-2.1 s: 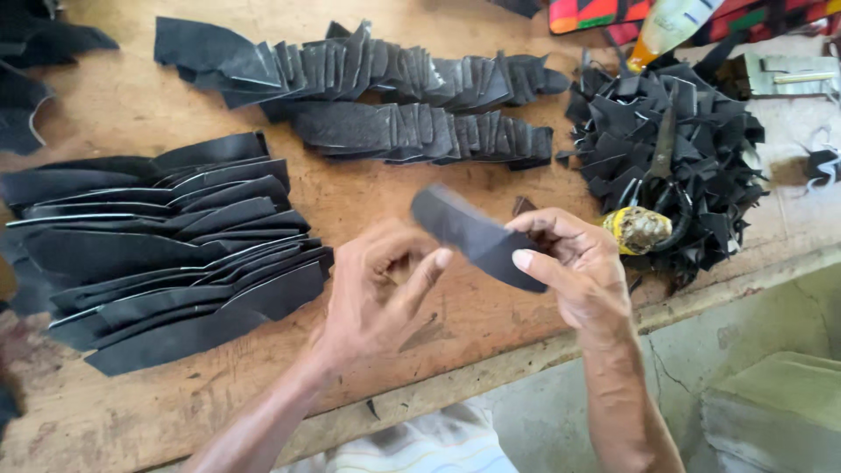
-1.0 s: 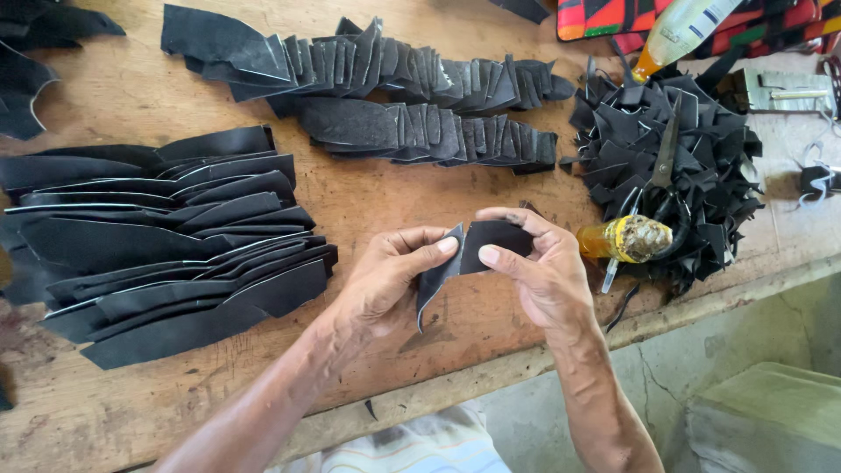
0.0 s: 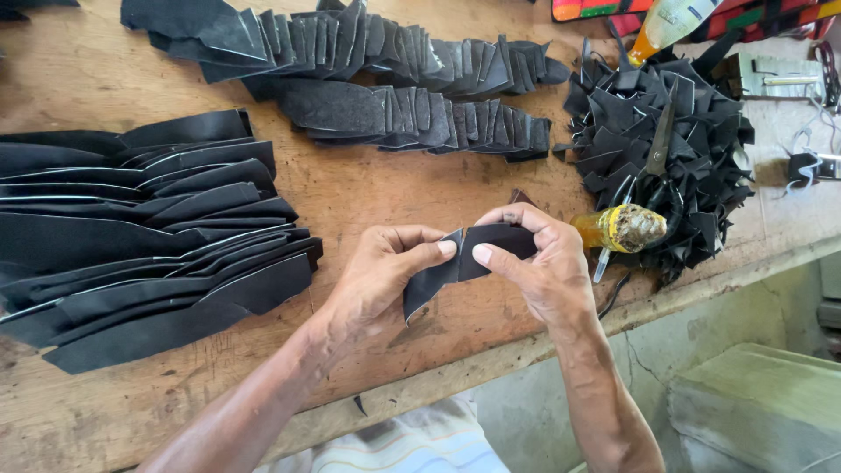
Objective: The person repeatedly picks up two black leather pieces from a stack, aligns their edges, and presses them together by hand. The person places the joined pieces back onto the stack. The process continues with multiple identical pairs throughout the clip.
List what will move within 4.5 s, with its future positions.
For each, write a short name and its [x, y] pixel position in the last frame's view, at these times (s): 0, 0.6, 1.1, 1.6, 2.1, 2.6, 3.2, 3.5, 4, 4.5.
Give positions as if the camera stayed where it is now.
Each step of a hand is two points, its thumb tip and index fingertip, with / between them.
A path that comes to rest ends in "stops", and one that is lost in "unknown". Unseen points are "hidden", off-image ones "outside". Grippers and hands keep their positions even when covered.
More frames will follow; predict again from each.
joined black leather strip: [463, 255] [459, 249] [456, 249] [459, 252] [456, 256] [459, 260] [444, 253] [454, 247] [244, 353] [189, 320]
left hand: [450, 248]/[460, 248] [445, 243]/[458, 243] [442, 242]/[452, 245] [447, 247]/[458, 243] [448, 238]/[460, 241] [449, 253]/[461, 243] [451, 262]/[451, 221] [453, 240]/[459, 229] [203, 378]/[116, 358] [134, 383]/outside
right hand: [478, 253]/[482, 227] [476, 247]/[474, 230] [471, 246]/[470, 230] [473, 243]/[470, 239] [466, 238]/[465, 242] [462, 240]/[464, 244] [462, 252]/[458, 231] [456, 263]/[458, 237] [365, 319]/[352, 300] [294, 289]/[303, 259]

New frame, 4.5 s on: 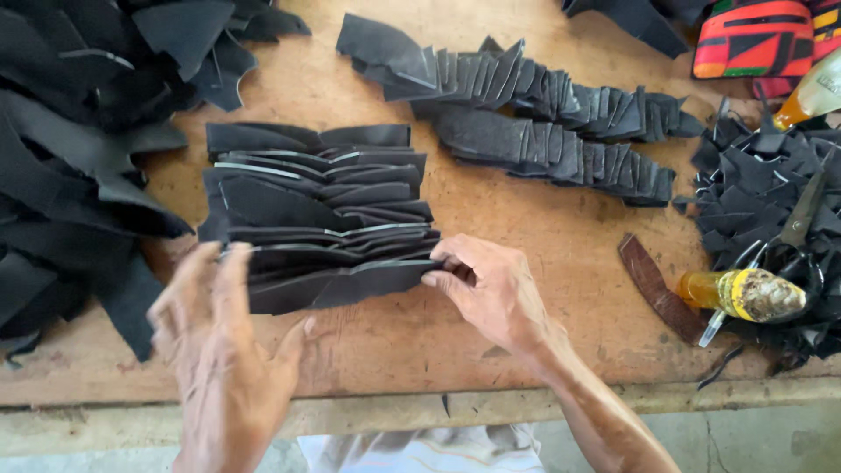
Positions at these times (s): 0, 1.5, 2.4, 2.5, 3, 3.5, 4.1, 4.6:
long angular black leather piece: [384, 50] outside [642, 242] [651, 249] [625, 264] [619, 262] [627, 266] [634, 258]
short black leather piece: [476, 134] hidden [507, 261] [521, 268] [528, 303] [522, 308] [545, 298] [541, 290]
left hand: [302, 325]/[233, 244] outside [527, 258]/[532, 246] [542, 271]/[553, 252] [564, 302]/[582, 286] [557, 300]/[574, 282] [551, 311]/[572, 237] [547, 297]/[569, 228]
right hand: [427, 279]/[439, 255] [440, 56]/[439, 35] [697, 248]/[688, 235] [700, 253]/[697, 237] [643, 278]/[632, 249] [587, 294]/[609, 262] [586, 270]/[597, 265] [595, 271]/[605, 260]

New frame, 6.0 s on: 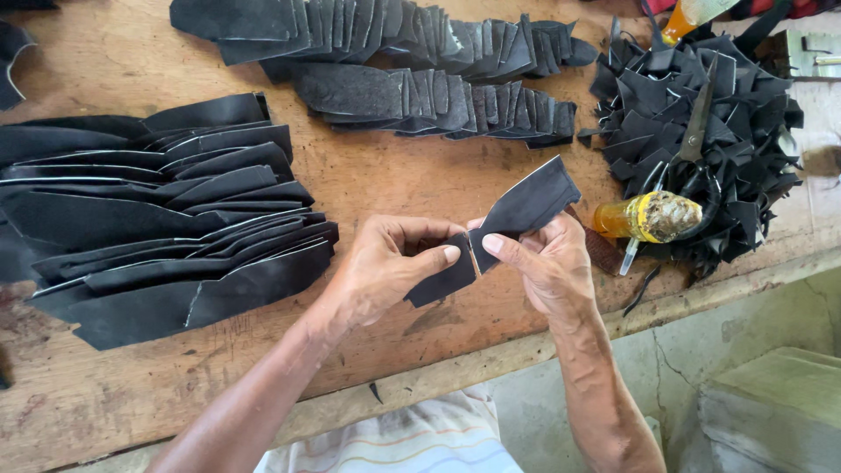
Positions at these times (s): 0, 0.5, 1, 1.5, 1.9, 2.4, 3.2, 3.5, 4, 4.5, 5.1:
long angular black leather piece: [526, 209] [524, 208] [525, 208] [525, 204] [519, 204] [517, 203] [521, 203] [516, 204] [519, 202] [516, 200] [538, 248]
left hand: [454, 252]/[468, 239] [454, 254]/[466, 236] [455, 254]/[467, 234] [456, 260]/[470, 235] [457, 249]/[465, 244] [457, 249]/[464, 245] [453, 235]/[469, 244] [458, 253]/[466, 260] [455, 253]/[464, 250] [457, 250]/[462, 243] [442, 234]/[451, 212]
right hand: [491, 242]/[496, 220] [488, 242]/[492, 218] [486, 242]/[492, 217] [490, 242]/[495, 212] [484, 248]/[490, 220] [477, 248]/[484, 222] [491, 240]/[496, 217] [483, 252]/[485, 220] [481, 251]/[486, 215] [476, 246]/[484, 211] [552, 243]/[547, 214]

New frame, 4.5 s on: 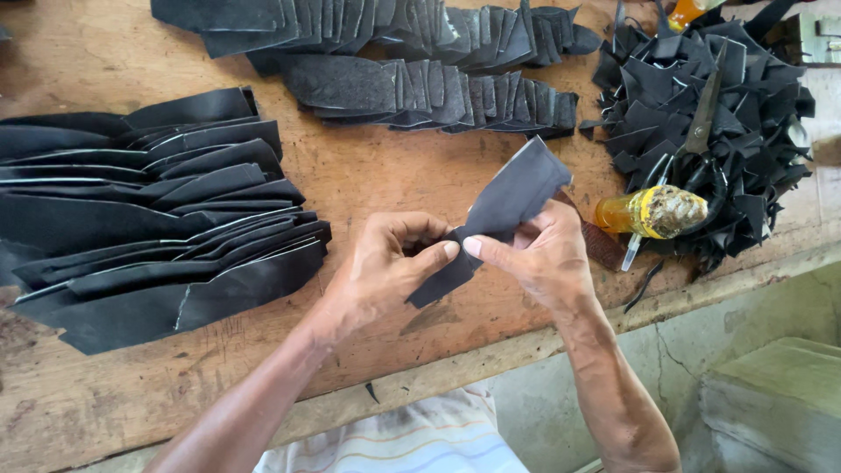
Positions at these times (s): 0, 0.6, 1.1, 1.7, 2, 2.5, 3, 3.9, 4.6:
long angular black leather piece: [514, 197] [536, 246] [434, 259] [433, 267] [429, 264] [427, 264] [427, 265] [425, 265] [432, 269]
short black leather piece: [442, 275] [443, 260] [521, 227] [522, 222] [518, 219] stops
left hand: [452, 249]/[458, 242] [435, 235]/[445, 211] [474, 265]/[474, 247] [466, 239]/[476, 229] [458, 231]/[470, 220] [455, 229]/[468, 218] [455, 233]/[468, 221] [456, 230]/[471, 224] [459, 242]/[466, 241]
right hand: [472, 245]/[481, 208] [551, 242]/[546, 212] [509, 247]/[511, 211] [498, 224]/[494, 215] [491, 219]/[486, 209] [486, 220]/[487, 213] [488, 223]/[489, 217] stops

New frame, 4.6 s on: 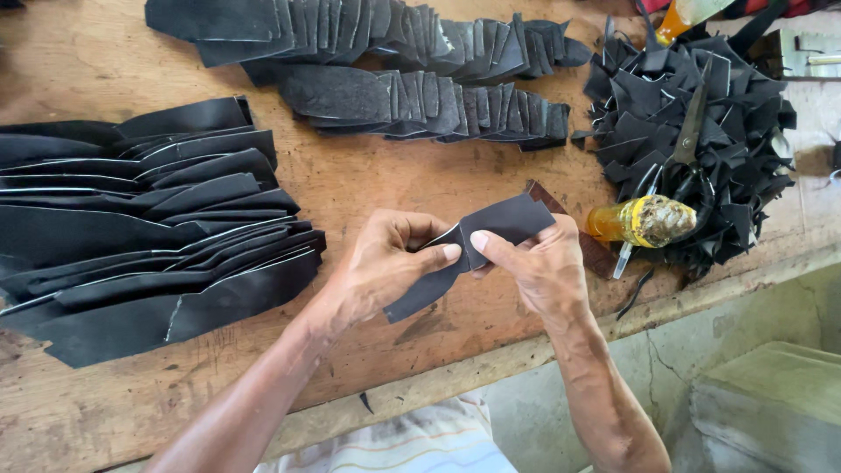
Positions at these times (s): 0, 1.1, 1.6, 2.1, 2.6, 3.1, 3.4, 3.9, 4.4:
long angular black leather piece: [427, 277] [421, 280] [420, 297] [351, 147] [157, 318] [90, 337] [83, 331] [103, 337] [103, 337]
short black leather piece: [506, 226] [493, 227] [492, 233] [396, 268] [224, 321] [252, 313] [243, 309] stops
long rounded black leather piece: [208, 17] [208, 17] [208, 17] [208, 17] [208, 17] [208, 17] [208, 17] [218, 6] outside
left hand: [455, 252]/[461, 249] [455, 260]/[459, 246] [448, 242]/[453, 252] [332, 264]/[331, 230] [111, 388]/[80, 340] [12, 417]/outside [185, 378]/[124, 314] [260, 62]/outside outside
right hand: [479, 237]/[478, 226] [471, 253]/[470, 239] [467, 276]/[465, 240] [450, 267]/[454, 244] [203, 376]/[161, 316] [228, 323]/[200, 321] [247, 273]/[232, 261] [282, 24]/outside [289, 30]/[279, 9]

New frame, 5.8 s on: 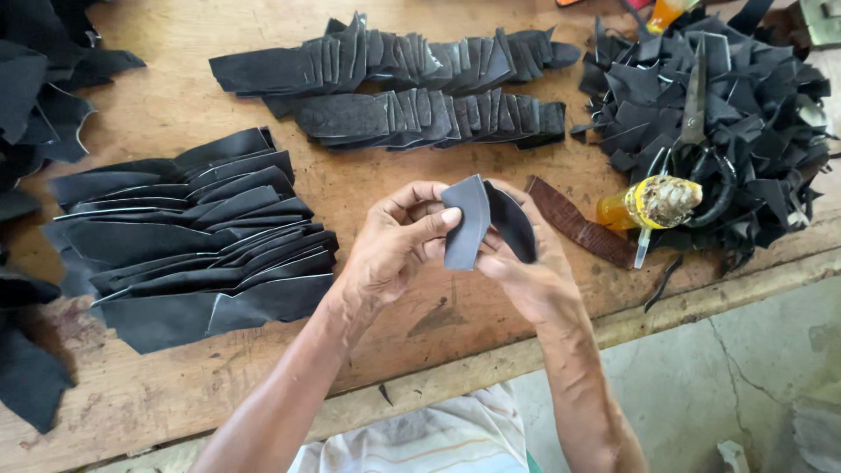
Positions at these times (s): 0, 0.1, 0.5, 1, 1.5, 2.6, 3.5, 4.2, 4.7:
long rounded black leather piece: [510, 221] [515, 218] [549, 228] [546, 200] [538, 208] [532, 206] [525, 196] [501, 180] [417, 182]
short black leather piece: [465, 222] [460, 233] [461, 259] [453, 252] [450, 252] [449, 252] [454, 252] [461, 265] [478, 249]
left hand: [450, 216]/[453, 197] [453, 222]/[455, 204] [461, 245]/[473, 228] [458, 234]/[465, 229] [455, 237]/[469, 230] [453, 238]/[463, 229] [457, 234]/[463, 233] [465, 250]/[469, 231] [450, 220]/[446, 205]
right hand: [496, 252]/[499, 201] [497, 224]/[502, 198] [511, 232]/[516, 215] [507, 217]/[507, 204] [497, 227]/[501, 211] [485, 229]/[490, 213] [479, 223]/[487, 213] [504, 200]/[486, 193] [479, 235]/[477, 210]

